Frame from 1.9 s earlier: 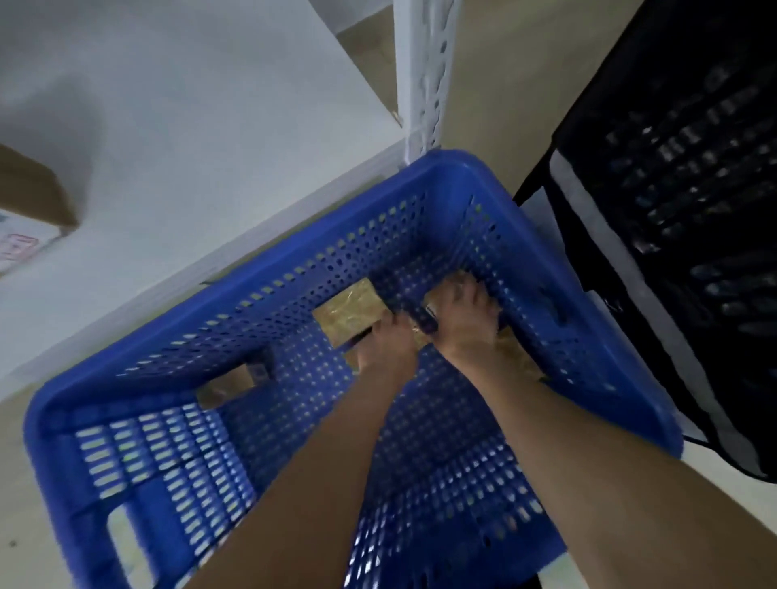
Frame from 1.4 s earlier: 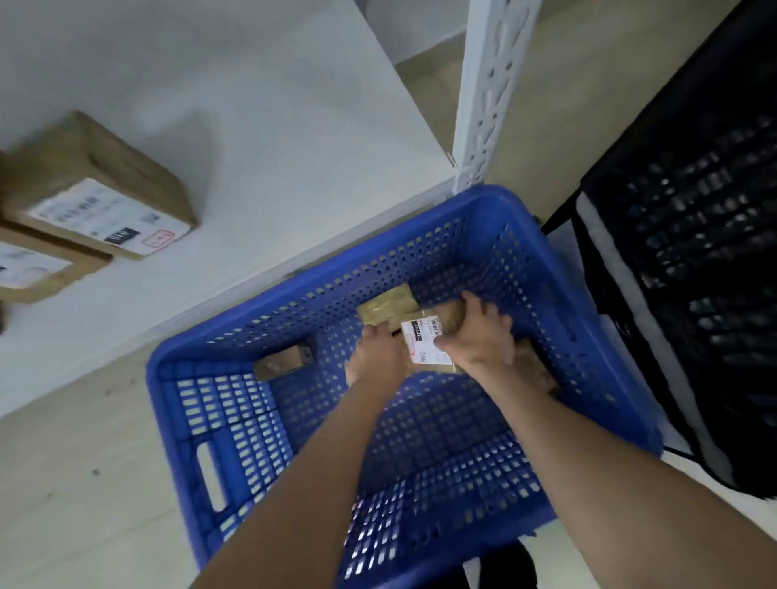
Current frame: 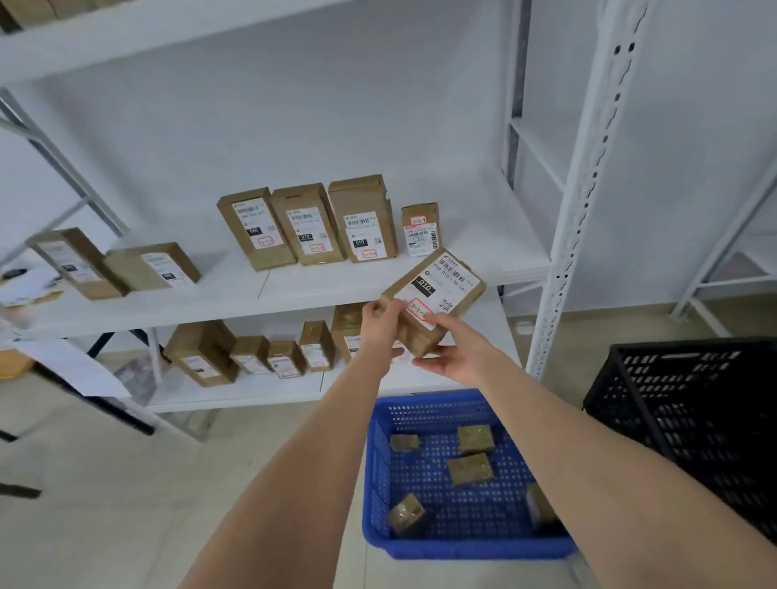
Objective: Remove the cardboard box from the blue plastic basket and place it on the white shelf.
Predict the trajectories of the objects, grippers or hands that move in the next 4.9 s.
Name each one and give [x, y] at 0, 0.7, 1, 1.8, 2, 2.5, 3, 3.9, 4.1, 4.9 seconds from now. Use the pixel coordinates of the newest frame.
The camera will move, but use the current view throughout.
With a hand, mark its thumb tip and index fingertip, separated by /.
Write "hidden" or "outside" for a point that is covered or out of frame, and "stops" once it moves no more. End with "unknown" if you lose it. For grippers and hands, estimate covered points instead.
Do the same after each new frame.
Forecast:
flat cardboard box with white label: [432, 300] [349, 275] [274, 274] [147, 286] [133, 261] [117, 230] [69, 230] outside outside outside
left hand: [404, 301]/[387, 304] [319, 271]/[321, 278] [250, 267]/[248, 259] [122, 277]/[121, 279] [105, 250]/[108, 254] [92, 209]/[101, 219] [51, 205]/[63, 195] outside outside outside
right hand: [419, 320]/[423, 322] [351, 315]/[361, 300] [282, 316]/[294, 299] [156, 313]/[170, 299] [141, 286]/[155, 274] [122, 254]/[130, 243] [69, 258]/[88, 245] outside outside outside

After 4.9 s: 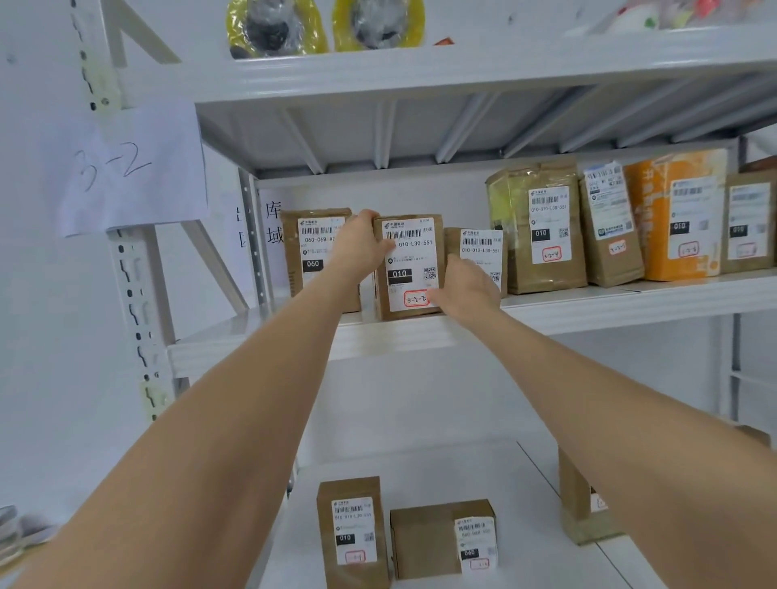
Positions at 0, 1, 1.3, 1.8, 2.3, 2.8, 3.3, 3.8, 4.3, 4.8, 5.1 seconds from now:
left hand: [391, 239]/[376, 214] [385, 240]/[402, 214] [384, 242]/[402, 214] [387, 245]/[402, 209] [524, 272]/[543, 244] outside outside outside outside outside outside
right hand: [430, 291]/[449, 267] [429, 295]/[407, 258] [426, 292]/[408, 270] [421, 290]/[407, 271] [560, 311]/[560, 285] outside outside outside outside outside outside

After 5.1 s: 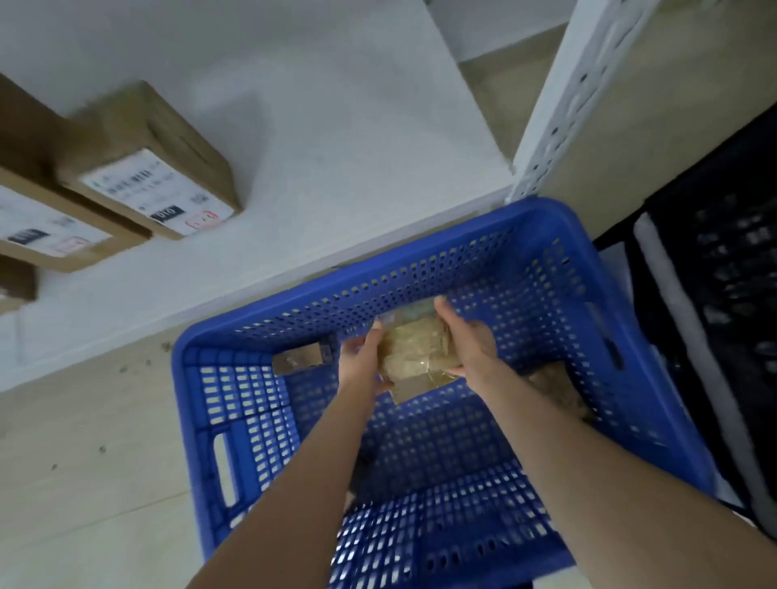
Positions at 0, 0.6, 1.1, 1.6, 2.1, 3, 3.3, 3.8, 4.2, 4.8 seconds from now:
cardboard box with yellow label: [415, 344] [62, 209] hidden hidden hidden hidden hidden hidden hidden hidden

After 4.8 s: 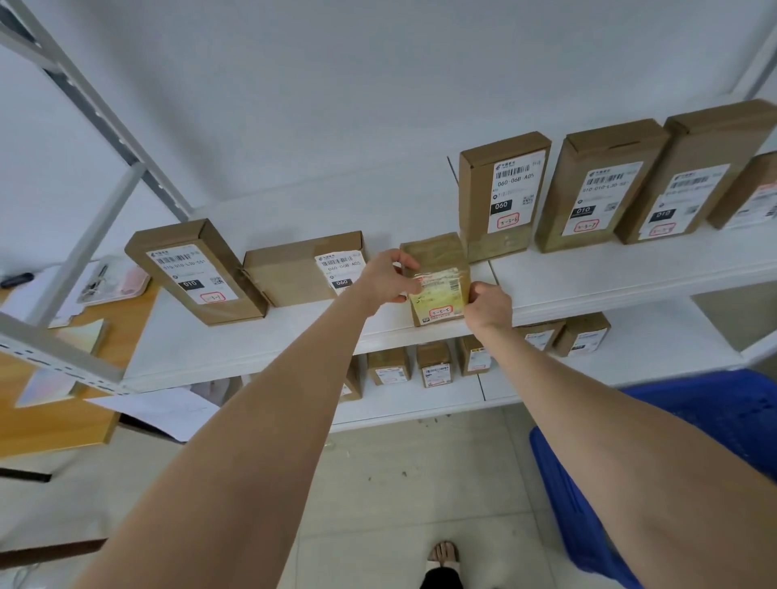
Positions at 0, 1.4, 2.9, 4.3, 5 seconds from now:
cardboard box with yellow label: [437, 281] [430, 261] [420, 253] stops
left hand: [420, 292]/[418, 273] [402, 258]/[416, 252] [648, 363]/[670, 336] [682, 468]/[662, 451] [664, 433]/[646, 444]
right hand: [468, 300]/[460, 300] [459, 262]/[438, 241] [683, 386]/[706, 345] [708, 467]/[713, 451] [697, 437]/[696, 448]

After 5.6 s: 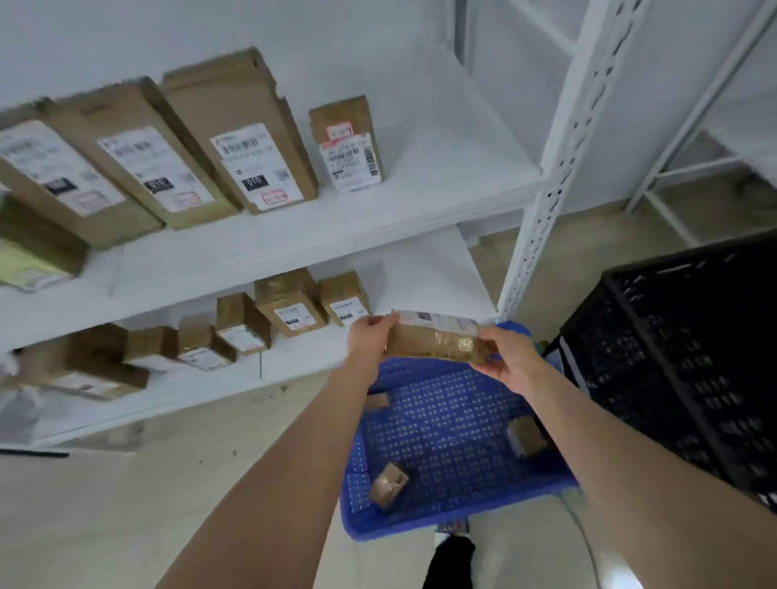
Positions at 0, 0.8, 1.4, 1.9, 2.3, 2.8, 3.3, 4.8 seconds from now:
taped cardboard box with white label: [437, 338] [403, 350] [329, 366] [275, 332] [258, 366] [290, 362] [373, 353] [404, 309]
left hand: [398, 315]/[391, 322] [294, 413]/[285, 336] [202, 447]/[225, 390] [184, 420]/[207, 381] [178, 348]/[174, 272] [210, 364]/[231, 298] [333, 351]/[329, 310] [393, 314]/[386, 294]
right hand: [475, 335]/[477, 335] [482, 390]/[479, 330] [359, 370]/[388, 318] [221, 451]/[243, 418] [241, 473]/[249, 442] [284, 449]/[292, 416] [387, 403]/[387, 371] [414, 324]/[413, 312]

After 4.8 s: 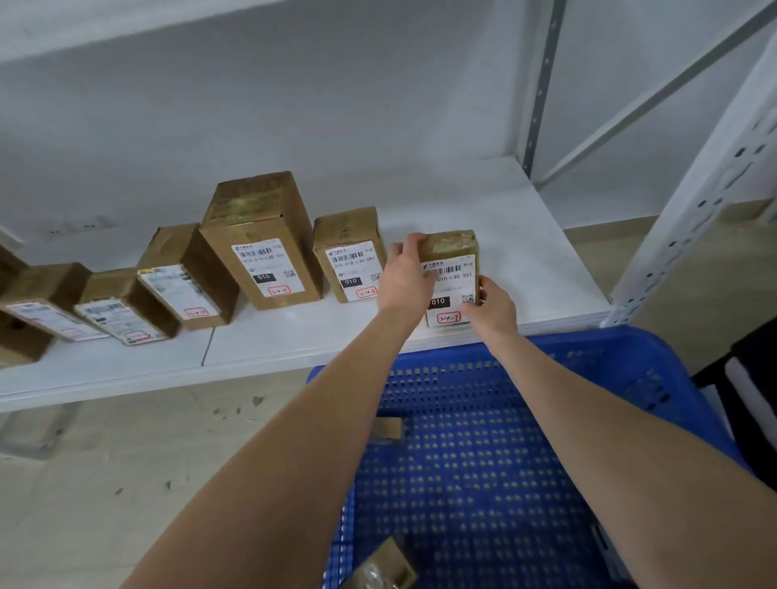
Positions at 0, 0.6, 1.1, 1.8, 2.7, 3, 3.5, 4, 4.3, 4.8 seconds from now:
taped cardboard box with white label: [448, 278] [442, 270] [435, 248] [434, 256] [434, 256] [434, 256] [434, 256] [434, 256] [434, 256] hidden
small narrow cardboard box: [386, 430] [386, 430] [386, 430] [386, 430] [391, 451] [395, 428] [373, 268] hidden hidden outside
left hand: [431, 270]/[423, 235] [404, 275]/[420, 236] [400, 243]/[416, 210] [410, 337]/[413, 316] [372, 445]/[365, 428] [355, 435]/[350, 413] [287, 128]/[250, 194] unknown
right hand: [466, 301]/[464, 283] [459, 295]/[464, 276] [452, 272]/[455, 254] [430, 332]/[444, 326] [399, 465]/[402, 447] [401, 440]/[403, 426] [358, 274]/[398, 215] unknown

